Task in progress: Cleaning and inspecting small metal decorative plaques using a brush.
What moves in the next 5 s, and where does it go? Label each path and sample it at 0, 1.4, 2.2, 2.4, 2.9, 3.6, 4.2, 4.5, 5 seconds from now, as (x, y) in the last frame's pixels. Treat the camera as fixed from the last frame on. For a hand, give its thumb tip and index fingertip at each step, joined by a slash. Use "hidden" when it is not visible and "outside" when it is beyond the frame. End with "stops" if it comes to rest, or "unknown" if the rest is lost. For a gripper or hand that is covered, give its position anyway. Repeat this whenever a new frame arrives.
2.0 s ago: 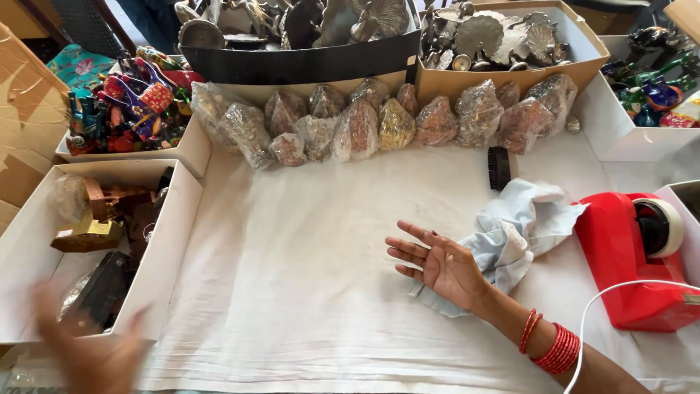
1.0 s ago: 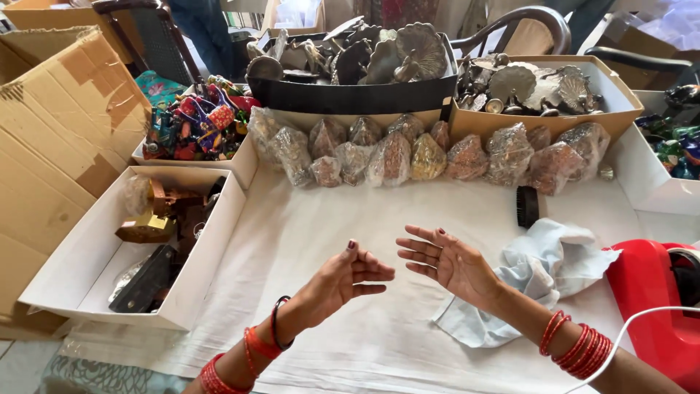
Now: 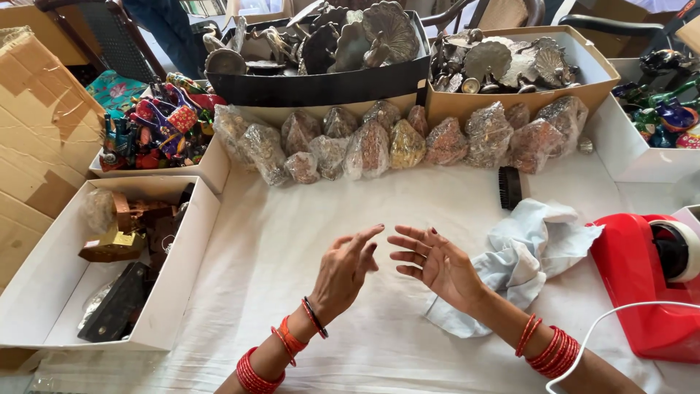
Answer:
silver figurine on long black base: (113, 302) (113, 302) (113, 302) (113, 302) (113, 302) (113, 302) (113, 302) (94, 297) (10, 327)
left hand: (373, 246)/(382, 230) (391, 270)/(394, 266) (390, 267)/(386, 262) (376, 256)/(375, 249) (392, 273)/(389, 269) (324, 231)/(317, 227) (54, 268)/(59, 266) (122, 308)/(99, 275) (50, 302)/(63, 283)
right hand: (433, 227)/(396, 228) (456, 223)/(399, 226) (446, 227)/(390, 237) (445, 227)/(394, 233) (448, 227)/(393, 230) (401, 270)/(383, 245) (441, 214)/(444, 191) (449, 204)/(450, 184) (450, 207)/(452, 185)

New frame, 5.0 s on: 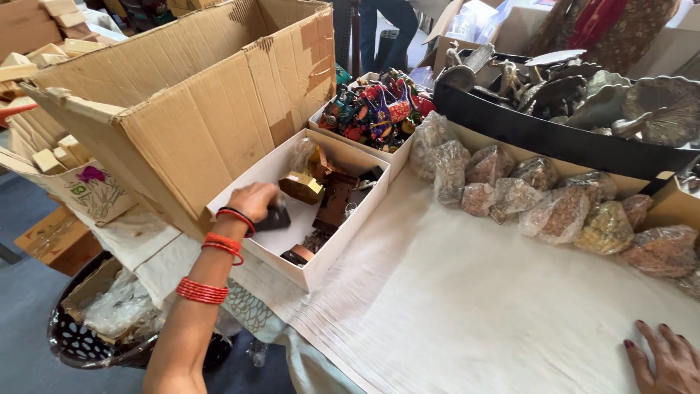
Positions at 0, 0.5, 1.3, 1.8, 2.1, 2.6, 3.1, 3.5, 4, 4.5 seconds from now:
copper embossed plaque with base: hidden hidden hidden hidden hidden hidden (313, 165) (328, 209) stops
silver figurine on long black base: (270, 216) (245, 224) stops
copper-brown figurine: (323, 162) (327, 170) (262, 186) stops
silver dolphin figurine on black base: (366, 182) (366, 182) (366, 182) (366, 182) (365, 183) (322, 140) (286, 119) (340, 166) (342, 172) (362, 187)
left hand: (261, 204)/(273, 195) (332, 158)/(325, 144) (268, 157)/(258, 148) (348, 209)/(345, 182) (349, 207)/(367, 179) (325, 147)/(321, 139) (295, 129)/(287, 119) (346, 153)/(340, 148) (348, 155)/(339, 155) (321, 203)/(322, 186)

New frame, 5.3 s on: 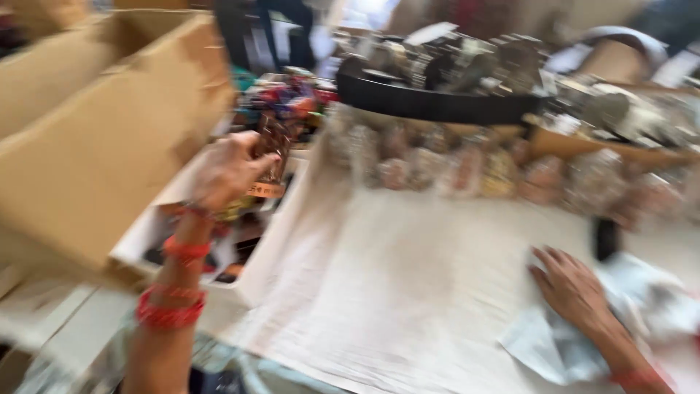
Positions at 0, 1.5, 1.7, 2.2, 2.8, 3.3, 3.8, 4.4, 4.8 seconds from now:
black hand brush: (605, 238) (592, 229) (558, 236) (465, 262) (466, 257) (468, 256) (466, 265) (459, 253) (466, 265)
copper embossed plaque with base: (273, 159) (488, 259) (485, 256) (478, 255) (476, 254) (477, 253) (477, 255) (476, 254) (478, 261)
left hand: (276, 161)/(259, 155) (474, 291)/(465, 233) (471, 283)/(467, 224) (463, 287)/(448, 216) (465, 290)/(445, 230) (465, 289)/(446, 232) (466, 296)/(448, 224) stops
right hand: (534, 270)/(536, 251) (591, 247)/(610, 226) (552, 248)/(571, 224) (479, 285)/(476, 250) (470, 272)/(471, 245) (470, 269)/(472, 244) (473, 285)/(477, 257) (470, 275)/(472, 248) (475, 288)/(478, 259)

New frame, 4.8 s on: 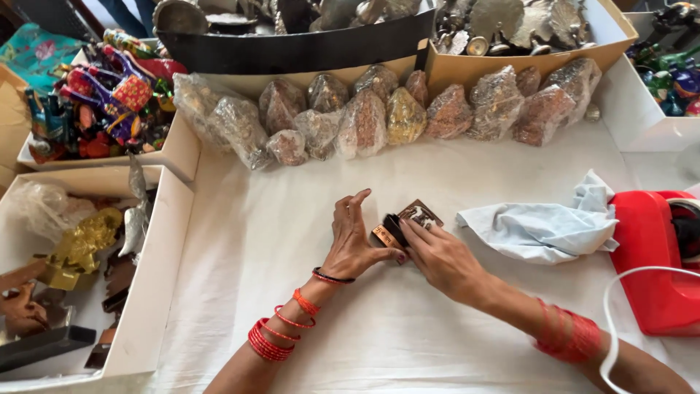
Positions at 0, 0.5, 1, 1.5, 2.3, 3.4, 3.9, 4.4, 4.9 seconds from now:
black hand brush: (396, 231) (397, 231) (378, 214) (368, 202) (392, 222) (375, 198) (371, 185) (386, 207) (410, 222)
copper embossed plaque with base: (407, 224) (406, 222) (402, 222) (402, 223) (391, 209) (380, 217) (376, 219) (382, 221) (396, 219)
left hand: (403, 260)/(366, 189) (400, 257)/(369, 191) (400, 255)/(368, 192) (401, 256)/(369, 193) (390, 239)/(364, 193) (386, 242)/(369, 191) (385, 240)/(369, 192) (386, 244)/(373, 193) (387, 246)/(377, 194)
right hand: (411, 252)/(407, 221) (415, 254)/(411, 223) (391, 230)/(386, 206) (381, 221)/(374, 198) (409, 241)/(401, 215) (396, 219)/(383, 189) (393, 207)/(381, 179) (403, 218)/(395, 192) (432, 250)/(420, 221)

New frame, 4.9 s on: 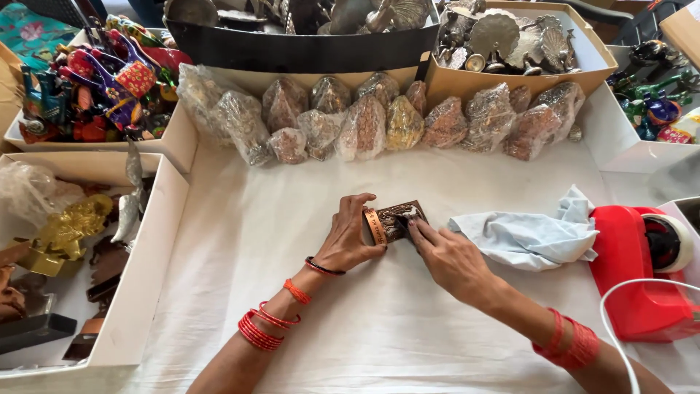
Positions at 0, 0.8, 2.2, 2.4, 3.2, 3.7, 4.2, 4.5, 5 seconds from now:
black hand brush: (406, 224) (399, 198) (399, 179) (406, 210) (410, 229) (396, 220) (368, 188) (398, 241) (385, 227)
copper embossed plaque with base: (393, 221) (395, 225) (401, 226) (394, 227) (388, 226) (400, 230) (376, 232) (388, 226) (386, 226)
right hand: (427, 252)/(415, 224) (413, 214)/(407, 189) (411, 196)/(407, 174) (421, 232)/(416, 205) (427, 256)/(418, 227) (413, 241)/(407, 212) (385, 208)/(378, 185) (414, 262)/(407, 234) (397, 249)/(395, 220)

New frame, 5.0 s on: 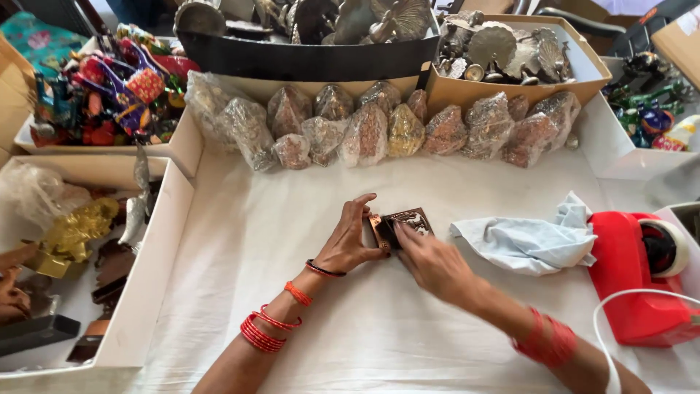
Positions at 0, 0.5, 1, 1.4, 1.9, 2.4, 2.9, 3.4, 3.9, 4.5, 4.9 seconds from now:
black hand brush: (389, 233) (373, 198) (367, 208) (389, 245) (387, 252) (372, 231) (359, 205) (371, 220) (407, 254) (406, 248) (370, 195)
copper embossed plaque with base: (400, 228) (387, 231) (370, 234) (389, 237) (389, 237) (389, 237) (389, 237) (389, 237) (389, 237) (402, 229) (386, 233)
left hand: (387, 254)/(374, 195) (393, 255)/(373, 193) (394, 259)/(367, 191) (358, 208)/(351, 188) (345, 203)/(345, 187) (337, 202)/(341, 190) (337, 202)/(345, 192) (342, 202)/(352, 195) (363, 204)/(359, 195) (393, 261)/(379, 202) (394, 254)/(376, 201)
right hand: (402, 255)/(400, 226) (381, 214)/(381, 191) (382, 228)/(374, 197) (414, 270)/(401, 241) (407, 273)/(397, 244) (383, 246)/(380, 220) (368, 217)/(369, 203) (379, 230)/(375, 211) (419, 276)/(418, 245) (414, 263)/(411, 235) (386, 215)/(381, 193)

